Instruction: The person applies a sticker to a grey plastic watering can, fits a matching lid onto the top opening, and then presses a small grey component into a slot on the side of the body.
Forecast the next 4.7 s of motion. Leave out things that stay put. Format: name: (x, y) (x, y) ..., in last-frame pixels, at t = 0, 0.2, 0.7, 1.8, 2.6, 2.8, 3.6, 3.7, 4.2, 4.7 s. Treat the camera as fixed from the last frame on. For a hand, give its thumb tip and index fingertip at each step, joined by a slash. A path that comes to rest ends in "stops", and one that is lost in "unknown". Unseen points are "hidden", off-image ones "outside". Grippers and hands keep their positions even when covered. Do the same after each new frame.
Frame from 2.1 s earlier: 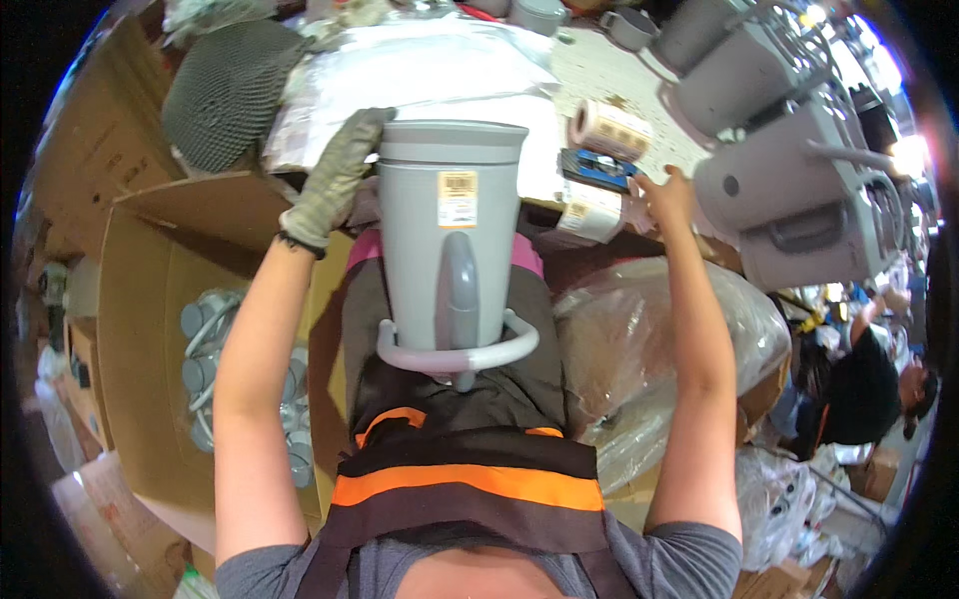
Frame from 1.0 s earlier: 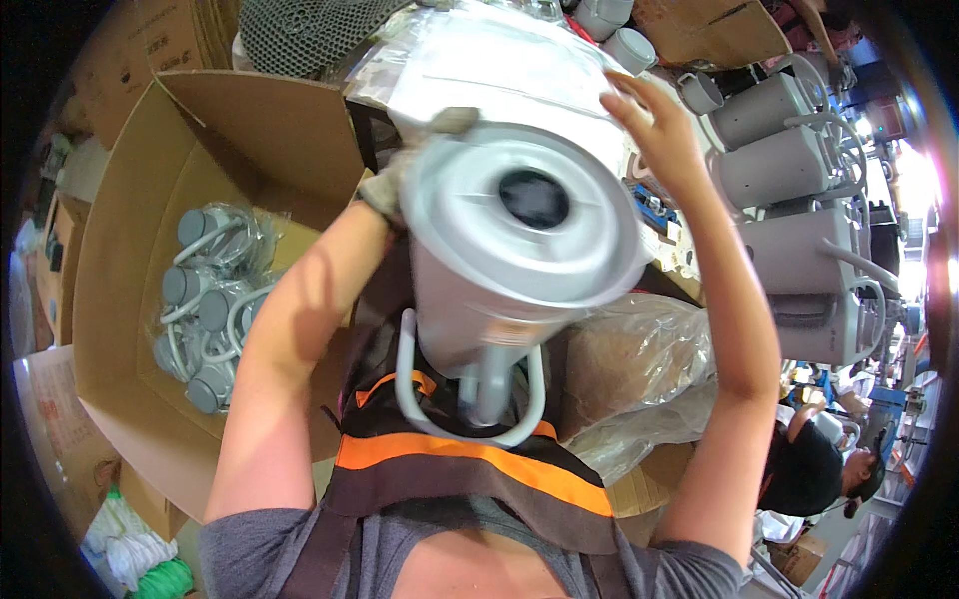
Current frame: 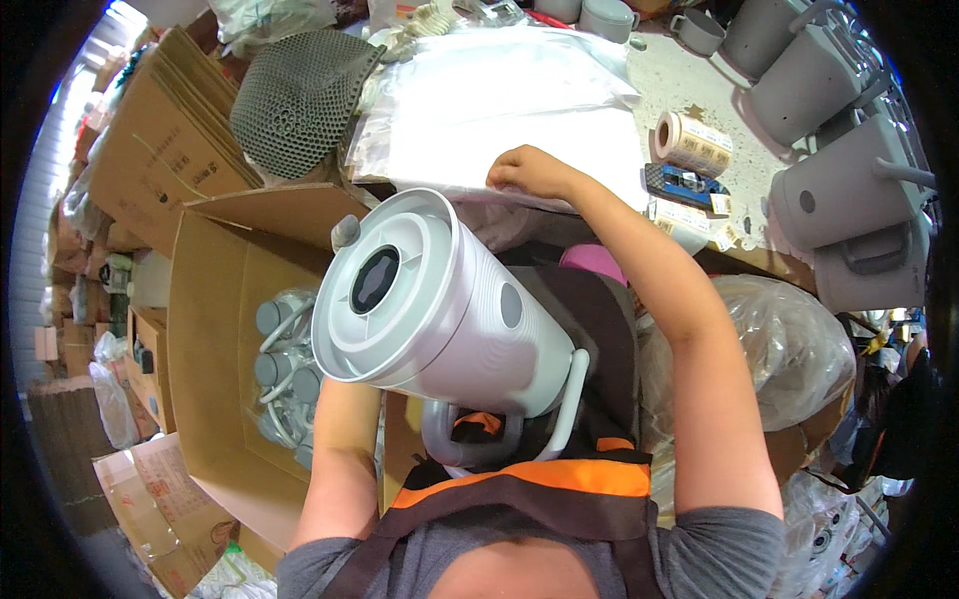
grey plastic jug with handles: (450, 314) (454, 306) (486, 281) (723, 426) (708, 360) (674, 359) (566, 412) (533, 394) (313, 276) (328, 336)
grey cup-shaped lid: hidden hidden hidden hidden (762, 419) (762, 291) (712, 280) (572, 262) (302, 246) hidden
clear plastic bag: (502, 142) (490, 139) (495, 240) (704, 443) (693, 376) (664, 341) (552, 432) (515, 416) (318, 272) (328, 336)
left hand: (357, 232)/(382, 220) (376, 218)/(400, 205) (431, 230)/(434, 214) (688, 423)/(717, 425) (658, 416)/(683, 400) (616, 436)/(660, 421) (645, 391)/(719, 327) (627, 379)/(695, 311) (294, 274)/(316, 246) (318, 354)/(317, 343)
right hand: (493, 172)/(488, 174) (533, 110)/(518, 117) (573, 315)/(562, 288) (707, 389)/(697, 391) (794, 394)/(806, 375) (749, 352)/(742, 345) (728, 342)/(741, 264) (748, 237)/(754, 184) (558, 225)/(546, 213) (697, 298)/(693, 286)

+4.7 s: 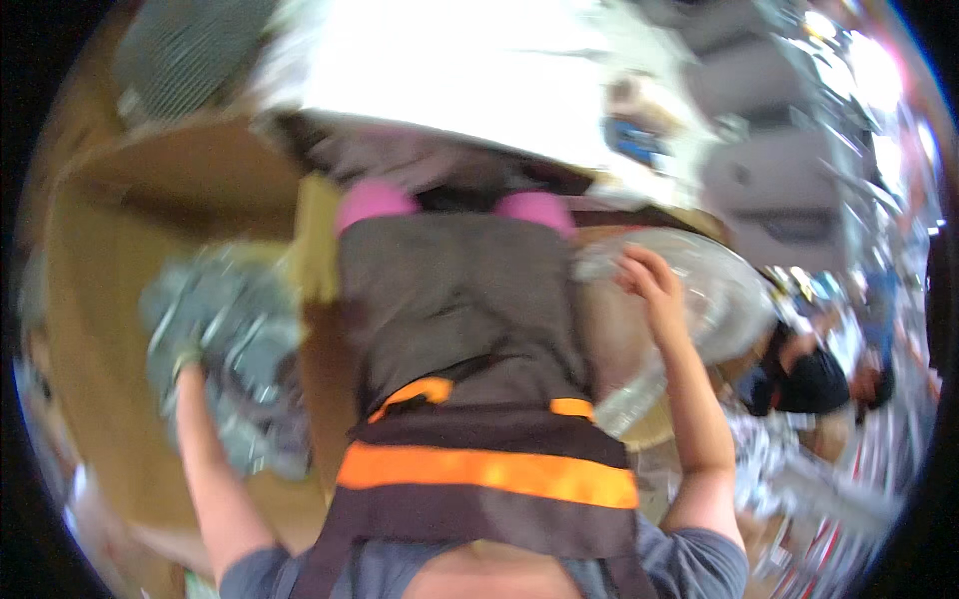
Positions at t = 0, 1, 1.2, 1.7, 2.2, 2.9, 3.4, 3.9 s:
grey plastic jug with handles: (764, 172) (513, 135) (469, 145) (460, 223) (463, 218) (481, 226) (475, 231) (383, 276)
barcode sticker: hidden (709, 214) (709, 214) (709, 214) (656, 193) (592, 247) (592, 240) (370, 365)
left hand: (202, 338)/(198, 324) (573, 86)/(578, 106) (432, 32)/(524, 60) (479, 134)/(452, 92) (490, 127)/(459, 90) (529, 147)/(475, 105) (500, 150)/(469, 98) (265, 159)/(307, 136)
right hand: (634, 264)/(626, 252) (696, 457)/(667, 411) (607, 465)/(594, 418) (641, 182)/(633, 185) (630, 190)/(623, 201) (564, 222)/(563, 225) (574, 209)/(586, 193) (445, 196)/(458, 147)

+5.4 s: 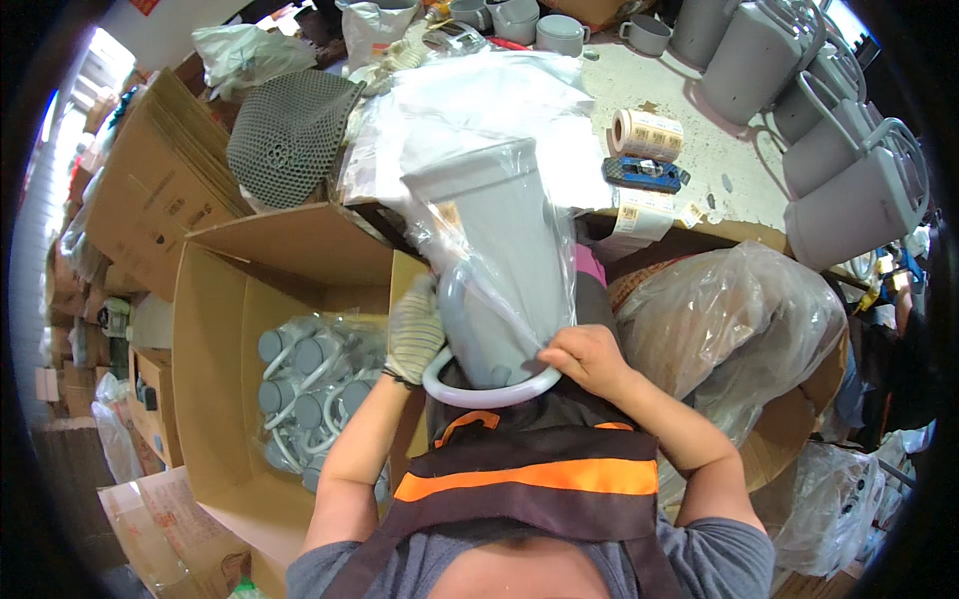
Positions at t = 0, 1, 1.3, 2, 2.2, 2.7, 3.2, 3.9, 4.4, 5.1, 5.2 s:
grey plastic jug with handles: (491, 262) (501, 270) (536, 302) (678, 296) (672, 295) (632, 297) (580, 310) (342, 257) (345, 304) (349, 360) (355, 353)
grey cup-shaped lid: hidden hidden hidden hidden (714, 365) (603, 446) (650, 231) (397, 273) (332, 287) hidden hidden
clear plastic bag: (487, 240) (469, 239) (510, 284) (674, 281) (662, 283) (607, 280) (541, 267) (377, 297) (345, 300) (350, 356) (357, 349)
barcode sticker: (448, 222) (450, 199) hidden hidden hidden hidden hidden hidden hidden hidden hidden
left hand: (448, 299)/(443, 282) (495, 426)/(526, 412) (594, 394)/(608, 386) (626, 338)/(662, 335) (625, 334)/(657, 319) (556, 380)/(594, 363) (534, 415)/(578, 405) (331, 204)/(331, 130) (330, 314)/(339, 305) (359, 384)/(358, 349) (357, 386)/(352, 377)
right hand: (546, 353)/(557, 354) (590, 326)/(574, 337) (634, 346)/(616, 354) (682, 336)/(679, 343) (722, 377)/(721, 369) (628, 429)/(602, 413) (711, 204)/(680, 251) (542, 138)/(537, 129) (545, 279)/(541, 274) (678, 243)/(677, 229) (775, 210)/(775, 199)

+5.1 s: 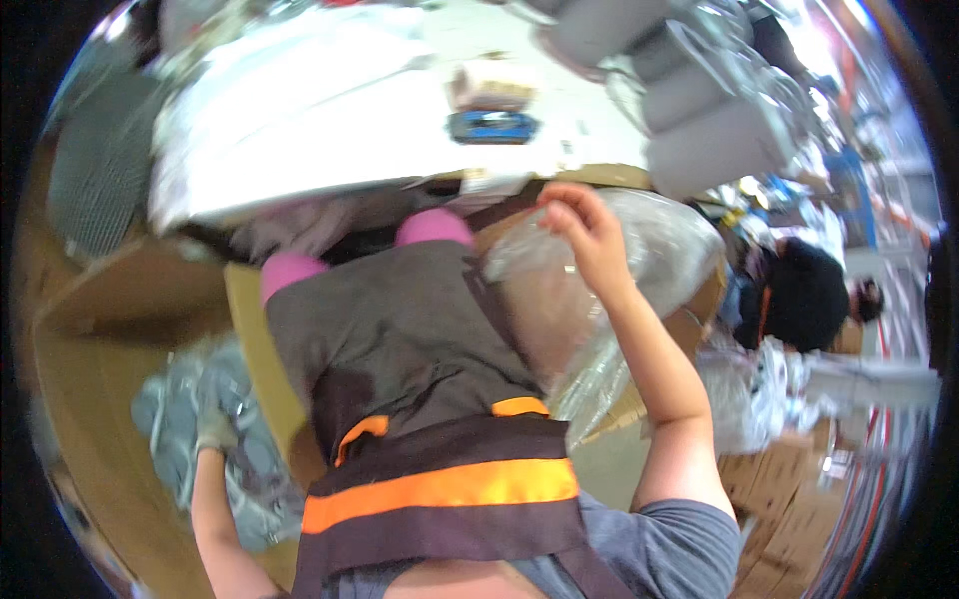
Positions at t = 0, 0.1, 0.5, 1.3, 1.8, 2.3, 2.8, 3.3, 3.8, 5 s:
grey plastic jug with handles: (217, 401) (221, 390) (218, 377) hidden hidden hidden hidden hidden hidden hidden
grey plastic jug with handles: (716, 147) (716, 147) (718, 154) (347, 264) (354, 278) (370, 273) (388, 273) (389, 276) (301, 331) (262, 332)
clear plastic bag: (217, 397) (221, 384) (218, 372) hidden hidden hidden hidden hidden hidden hidden
clear plastic bag: hidden hidden hidden hidden hidden hidden hidden hidden (312, 148) (292, 274)
barcode sticker: hidden hidden hidden hidden hidden (496, 159) (401, 222) (396, 220) hidden hidden
left hand: (237, 425)/(221, 386) (236, 426)/(227, 417) (260, 363)/(256, 351) (208, 137)/(250, 135) (224, 156)/(266, 161) (254, 162)/(274, 156) (286, 152)/(298, 147) (284, 156)/(296, 150) (157, 296)/(180, 274) (213, 301)/(216, 289)
right hand: (553, 210)/(549, 194) (653, 166)/(652, 154) (790, 125)/(798, 133) (507, 411)/(492, 393) (485, 180)/(489, 155) (511, 159)/(516, 154) (415, 196)/(418, 194) (406, 195)/(420, 188) (349, 219)/(332, 184) (314, 409)/(297, 401)

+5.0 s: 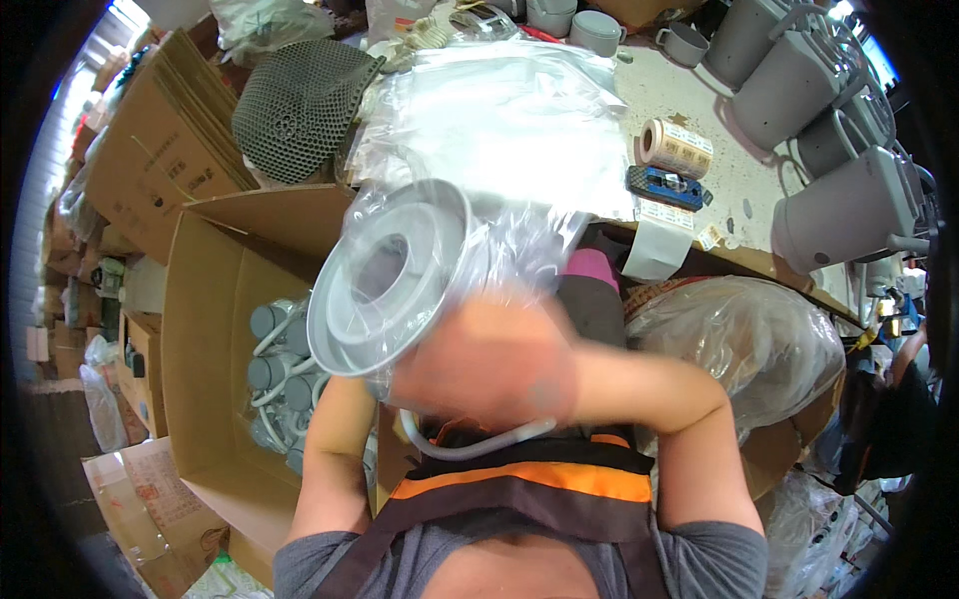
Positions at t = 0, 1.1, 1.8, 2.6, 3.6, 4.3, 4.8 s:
grey plastic jug with handles: (420, 292) (522, 285) (723, 354) (643, 347) (600, 406) (590, 348) (562, 348)
grey cup-shaped lid: hidden hidden hidden (722, 295) (712, 265) (619, 230) (574, 219)
clear plastic bag: (472, 247) (533, 278) (726, 378) (633, 344) (580, 432) (591, 390) (585, 412)
left hand: (388, 249)/(393, 241) (542, 433)/(563, 425) (673, 397)/(704, 399) (612, 456)/(649, 457) (683, 390)/(691, 280) (553, 339)/(559, 251) (521, 305)/(511, 236)
right hand: (444, 361)/(432, 350) (593, 359)/(593, 349) (634, 364)/(634, 365) (709, 370)/(692, 347) (795, 347)/(763, 292) (728, 261)/(701, 258) (764, 232)/(720, 211)

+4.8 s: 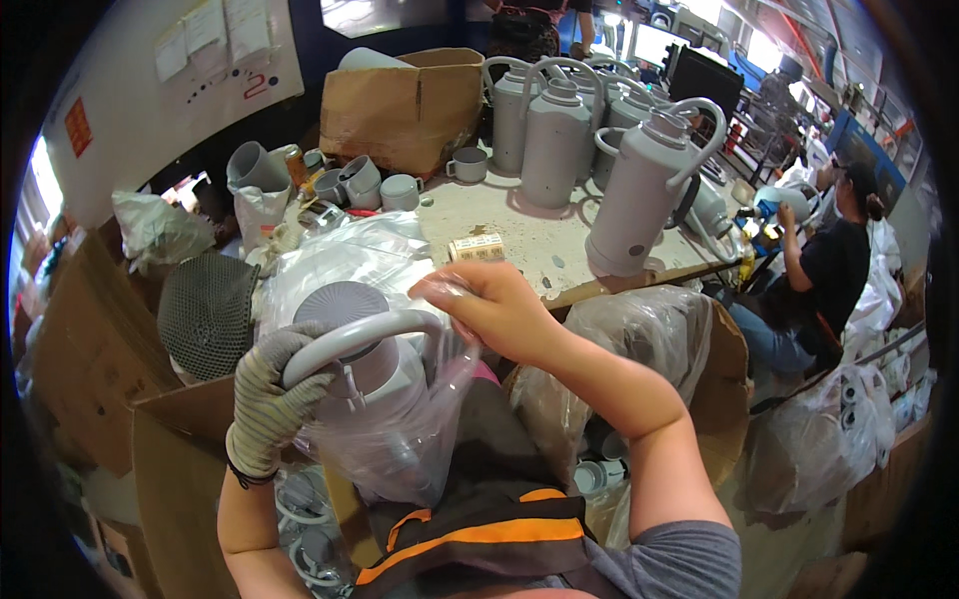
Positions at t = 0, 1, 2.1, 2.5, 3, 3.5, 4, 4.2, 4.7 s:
grey plastic jug with handles: (375, 397) (273, 411) (266, 483) (302, 478) hidden hidden hidden hidden hidden
grey plastic jug with handles: (641, 195) (641, 195) (641, 195) (645, 197) (530, 207) (409, 386) (403, 405) stops
grey cup-shaped lid: (348, 329) (218, 346) hidden hidden hidden hidden hidden hidden hidden
clear plastic bag: (393, 419) (291, 425) (266, 483) (302, 478) hidden hidden hidden hidden hidden
white label backing strip: (485, 325) (485, 325) (485, 325) (485, 325) (485, 325) (485, 325) (490, 324) (486, 324) (490, 345)
left hand: (337, 377)/(326, 350) (176, 361)/(175, 332) (278, 477)/(273, 474) (318, 468)/(319, 461) (413, 309)/(435, 306) (312, 295)/(349, 297) (311, 326)/(337, 332) stops
right hand: (437, 280)/(421, 286) (463, 340)/(452, 337) (510, 357)/(511, 355) (698, 160)/(722, 166) (700, 193)/(641, 216) (456, 472)/(457, 465) (499, 327)/(496, 307) (497, 318)/(493, 307) (492, 334)/(494, 319)

